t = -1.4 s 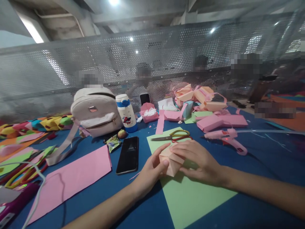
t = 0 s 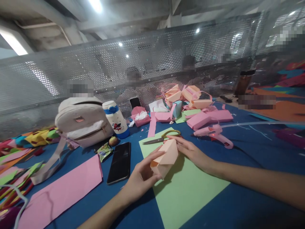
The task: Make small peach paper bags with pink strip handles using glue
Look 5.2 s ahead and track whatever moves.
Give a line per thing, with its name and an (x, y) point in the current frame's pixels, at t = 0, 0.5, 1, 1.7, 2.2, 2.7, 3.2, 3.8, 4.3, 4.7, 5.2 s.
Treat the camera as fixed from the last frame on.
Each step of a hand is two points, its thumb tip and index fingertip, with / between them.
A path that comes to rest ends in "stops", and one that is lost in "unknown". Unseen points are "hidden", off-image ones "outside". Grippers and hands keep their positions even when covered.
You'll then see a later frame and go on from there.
peach folded paper bag: (165, 159) (169, 169) (172, 173) (173, 174) (173, 176) (168, 171) (161, 164) (160, 164) (161, 166) (163, 169) (165, 175)
left hand: (163, 174)/(164, 153) (170, 190)/(174, 165) (172, 193)/(181, 168) (173, 185)/(180, 166) (174, 190)/(181, 165) (172, 190)/(162, 145) (169, 175)/(150, 140) (166, 174)/(154, 142) (165, 175)/(165, 152) (164, 175)/(166, 152) (161, 182)/(165, 153)
right hand: (174, 143)/(166, 136) (173, 149)/(163, 141) (170, 155)/(166, 155) (172, 158)/(162, 150) (174, 159)/(164, 154) (172, 158)/(164, 153) (173, 181)/(168, 176) (170, 180)/(163, 178) (174, 166)/(163, 164) (173, 165)/(162, 164) (171, 167)/(164, 159)

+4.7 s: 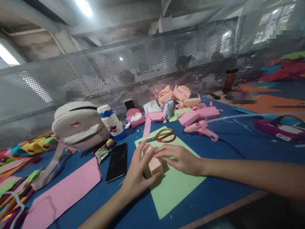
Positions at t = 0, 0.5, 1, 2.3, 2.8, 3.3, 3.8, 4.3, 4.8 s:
peach folded paper bag: (154, 163) (155, 167) (161, 157) (159, 125) stops
pink paper strip: (147, 127) (147, 127) (147, 127) (147, 127) (146, 123) (146, 121) (148, 136) (165, 168) (167, 167)
left hand: (156, 170)/(157, 148) (153, 174)/(156, 149) (156, 172)/(163, 154) (158, 121)/(157, 118) unknown
right hand: (163, 159)/(154, 159) (162, 161)/(156, 155) (162, 162)/(155, 139) (169, 149)/(159, 150) (171, 154)/(162, 162) (172, 158)/(165, 169) (164, 142)/(155, 133) (174, 162)/(183, 163) (180, 159)/(182, 162)

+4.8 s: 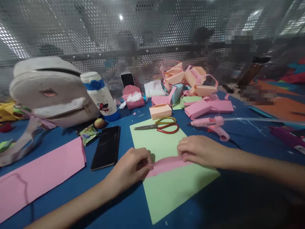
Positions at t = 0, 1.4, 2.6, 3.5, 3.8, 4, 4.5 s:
pink paper strip: (166, 165) (157, 152) (170, 178) (171, 181) (176, 182) (181, 179) (174, 174)
left hand: (150, 165)/(148, 170) (134, 141)/(135, 138) (152, 172)/(153, 173) (174, 155)/(169, 158) (170, 166)/(162, 167) (170, 181)/(162, 172) (164, 166)/(162, 171)
right hand: (182, 157)/(184, 160) (174, 152)/(170, 155) (182, 160)/(180, 162) (174, 144)/(170, 120) (181, 152)/(175, 149) (188, 152)/(182, 153) (182, 157)/(182, 158)

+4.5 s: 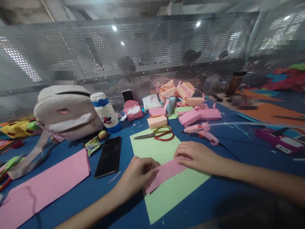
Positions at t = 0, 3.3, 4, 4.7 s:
pink paper strip: (166, 172) (162, 162) (158, 166) (161, 173)
right hand: (176, 161)/(177, 162) (177, 158)/(165, 151) (163, 157)/(163, 159) (160, 172)/(162, 171)

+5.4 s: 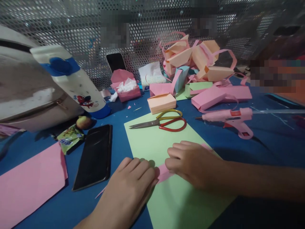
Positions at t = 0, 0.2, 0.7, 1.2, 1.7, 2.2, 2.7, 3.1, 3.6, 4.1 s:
pink paper strip: (163, 172) (163, 172) (164, 171) (164, 172) (163, 173) (161, 173) (164, 172) (165, 171) (157, 181) (162, 177)
left hand: (156, 175)/(155, 182) (155, 172)/(152, 181) (157, 178)/(166, 171) (150, 191)/(159, 181) (153, 179)/(155, 183) (150, 175)/(147, 186) (155, 188)/(167, 178) (149, 189)/(164, 175) (127, 217)/(150, 194) outside/(169, 200)
right hand: (171, 168)/(175, 173) (174, 168)/(175, 172) (172, 165)/(173, 168) (177, 164)/(175, 169) (172, 166)/(174, 169) (167, 166)/(171, 171) (167, 165)/(170, 167) (167, 167)/(168, 165) (167, 168)/(169, 167) (175, 182)/(166, 179)

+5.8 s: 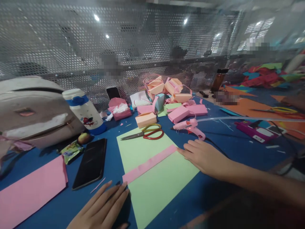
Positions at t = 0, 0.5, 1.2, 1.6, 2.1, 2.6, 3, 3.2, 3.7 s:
pink paper strip: (151, 163) (156, 160) (151, 162) (150, 163) (151, 164) (152, 162) (164, 156) (174, 154) (175, 208)
right hand: (189, 155)/(177, 151) (169, 175)/(159, 162) (166, 173)/(159, 162) (159, 187)/(151, 168) (175, 162)/(170, 156) (186, 153)/(178, 151) (180, 149)/(181, 152) (191, 153)/(191, 159) (171, 167)/(168, 162)

